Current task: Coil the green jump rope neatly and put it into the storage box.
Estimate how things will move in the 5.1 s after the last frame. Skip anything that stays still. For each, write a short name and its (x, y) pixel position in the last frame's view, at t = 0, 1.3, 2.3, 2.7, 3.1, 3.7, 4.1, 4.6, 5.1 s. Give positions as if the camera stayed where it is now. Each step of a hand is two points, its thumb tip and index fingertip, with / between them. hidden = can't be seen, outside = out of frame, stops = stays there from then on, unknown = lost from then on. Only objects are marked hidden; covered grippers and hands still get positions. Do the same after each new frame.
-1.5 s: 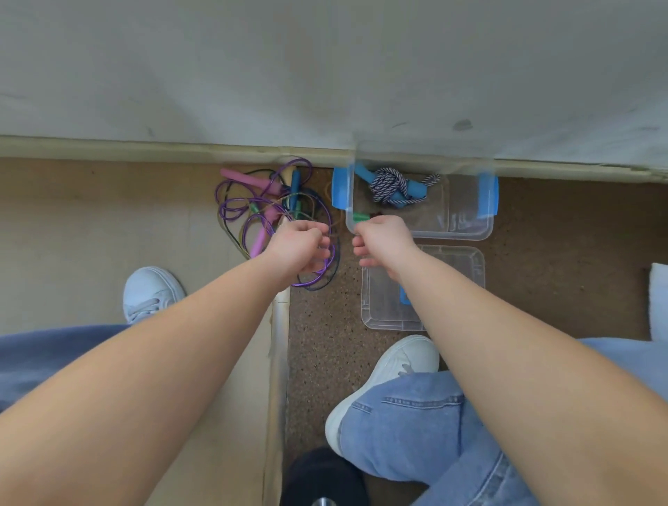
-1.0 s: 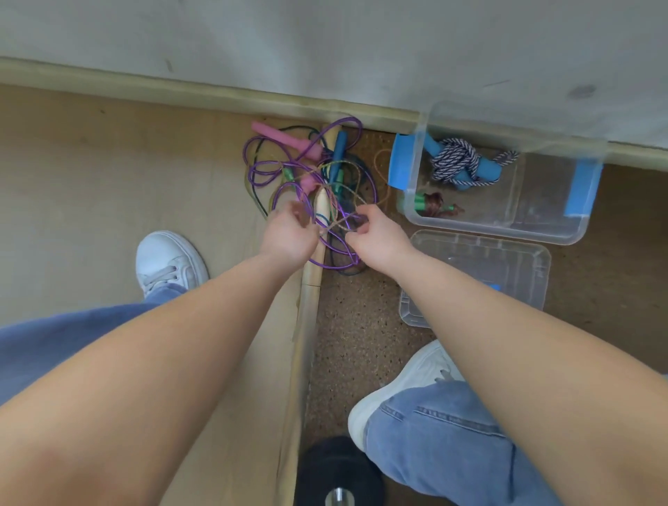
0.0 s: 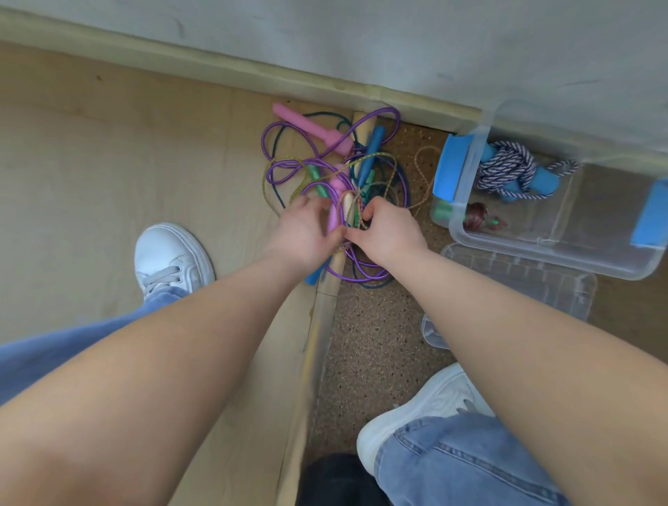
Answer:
yellow jump rope with blue handles: (355, 198) (424, 389) hidden hidden outside hidden outside hidden hidden
left hand: (340, 227)/(326, 204) (364, 268)/(366, 279) outside/(617, 473) (587, 473)/(578, 502) (372, 316)/(386, 261) (306, 234)/(325, 247) (276, 234)/(315, 233) (432, 441)/outside (293, 264)/(320, 373)
right hand: (341, 226)/(367, 219) (437, 271)/(432, 239) unknown

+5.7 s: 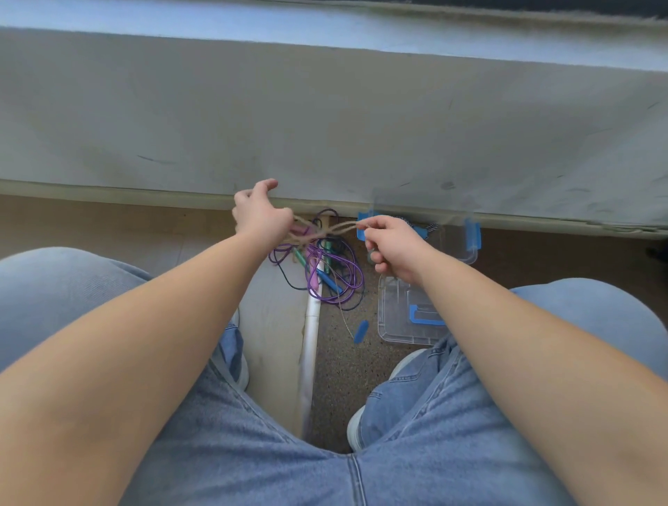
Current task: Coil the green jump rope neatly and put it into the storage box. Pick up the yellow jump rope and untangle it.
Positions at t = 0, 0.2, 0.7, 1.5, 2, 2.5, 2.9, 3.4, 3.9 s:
yellow jump rope with blue handles: (329, 231) (360, 245) (340, 236) (323, 232) (328, 234) (320, 257) (325, 244) (338, 258) (329, 265)
left hand: (277, 211)/(279, 183) (347, 243)/(345, 250) (336, 222)/(345, 234) (301, 204)/(315, 204) (302, 223)/(311, 226) (303, 225)/(310, 228) (299, 211)/(307, 209) (321, 273)/(324, 269) (325, 260)/(326, 266)
right hand: (372, 235)/(358, 228) (360, 218)/(344, 211) (363, 212)/(355, 197) (329, 239)/(321, 250) (327, 221)/(311, 229) (325, 240)/(322, 243) (305, 256)/(308, 264) (339, 248)/(335, 256) (324, 275)/(328, 275)

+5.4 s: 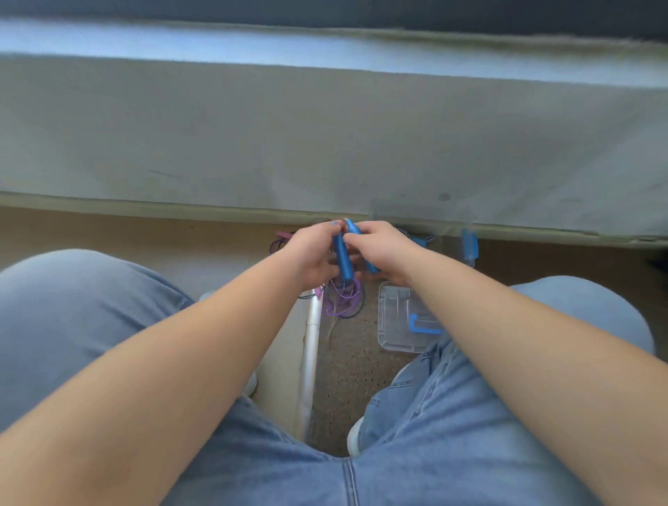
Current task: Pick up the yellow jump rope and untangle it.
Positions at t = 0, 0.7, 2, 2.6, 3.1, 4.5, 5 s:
yellow jump rope with blue handles: (347, 254) (346, 231) (350, 235) (371, 206) (333, 274) (377, 269) (390, 218)
left hand: (338, 230)/(350, 226) (364, 236)/(360, 239) (352, 207)/(353, 238) (354, 239)/(357, 242) (363, 229)/(329, 245) (372, 261)/(346, 268) (362, 251)/(351, 273)
right hand: (346, 239)/(336, 242) (369, 242)/(359, 198) (343, 249)/(341, 255) (369, 218)/(375, 228) (344, 281)/(335, 271) (394, 277)/(389, 272) (391, 235)/(395, 242)

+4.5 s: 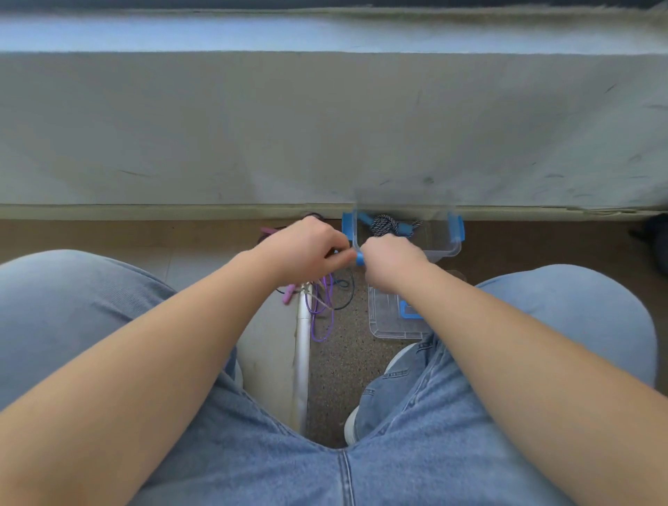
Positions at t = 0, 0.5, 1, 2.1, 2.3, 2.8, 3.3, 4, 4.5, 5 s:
yellow jump rope with blue handles: (359, 258) (369, 204) (333, 251) (363, 201) (373, 204) (332, 278) (378, 200) (328, 269) (355, 220) (354, 209)
purple jump rope with pink handles: (318, 300) (318, 300) (318, 300) (318, 300) (318, 300) (318, 300) (318, 300) (318, 300) (303, 311) (306, 309)
left hand: (353, 250)/(326, 259) (342, 240)/(333, 264) (330, 219)/(303, 244) (324, 223)/(319, 260) (335, 247)/(326, 268) (339, 231)/(306, 253) (339, 246)/(327, 266) (322, 264)/(331, 256) (325, 272)/(336, 260) (335, 275)/(342, 259)
right hand: (377, 265)/(372, 260) (371, 222)/(375, 229) (333, 275)/(334, 280) (354, 227)/(352, 230) (375, 222)/(385, 227) (348, 305)/(341, 309) (373, 227)/(381, 233) (342, 309)/(326, 313) (358, 241)/(364, 248) (330, 236)/(329, 227)

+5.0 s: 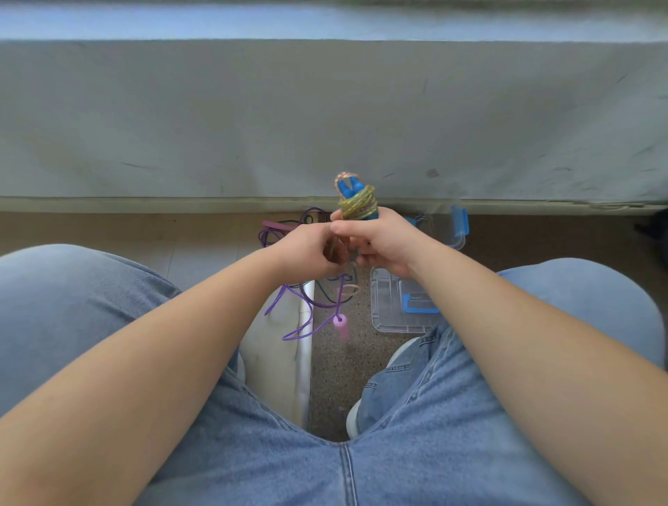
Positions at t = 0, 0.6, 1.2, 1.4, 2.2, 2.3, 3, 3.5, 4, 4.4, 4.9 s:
yellow jump rope with blue handles: (358, 201) (363, 205) (359, 244) (363, 225) (366, 295) (366, 286) (364, 270) (358, 266) (354, 237) (355, 246) (354, 252)
purple jump rope with pink handles: (311, 303) (308, 293) (307, 273) (309, 278) (302, 278) (304, 288) (295, 293) (291, 299) (295, 276) (292, 265) (302, 306)
left hand: (339, 268)/(346, 253) (323, 236)/(340, 235) (311, 213)/(313, 208) (316, 230)/(326, 243) (332, 216)/(324, 205) (338, 247)/(336, 231) (298, 263)/(313, 262) (333, 268)/(337, 242) (330, 236)/(331, 212) (307, 204)/(307, 212) (306, 215)/(307, 204)
right hand: (334, 229)/(333, 220) (344, 227)/(349, 230) (363, 268)/(366, 267) (357, 243)/(359, 233) (391, 295)/(385, 272) (398, 285)/(386, 256) (381, 276)/(386, 277) (375, 273)/(373, 268) (356, 264)/(353, 254) (365, 258)/(362, 255) (368, 266)/(369, 263)

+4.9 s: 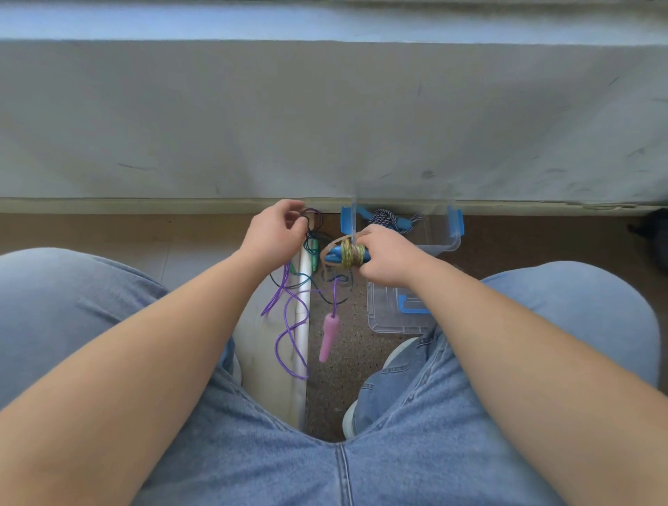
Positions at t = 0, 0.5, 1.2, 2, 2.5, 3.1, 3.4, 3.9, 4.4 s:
yellow jump rope with blue handles: (350, 254) (362, 202) (377, 187) (358, 208) (361, 200) (373, 192) (365, 202) (381, 192) (375, 198)
purple jump rope with pink handles: (296, 308) (295, 301) (299, 286) (295, 290) (297, 287) (293, 290) (291, 291) (293, 282) (291, 276)
left hand: (301, 217)/(303, 205) (342, 237)/(340, 264) (312, 253)/(339, 249) (337, 249)/(337, 244) (320, 231)/(317, 228) (329, 240)/(337, 239) (332, 243)/(342, 230) (344, 241)/(344, 210) (338, 219)/(332, 220)
right hand: (364, 267)/(364, 264) (345, 225)/(346, 227) (347, 207)/(349, 209) (352, 247)/(350, 237) (346, 233)/(350, 226) (349, 225)/(356, 217) (352, 236)/(353, 226) (369, 216)/(369, 210) (371, 228)/(367, 223)

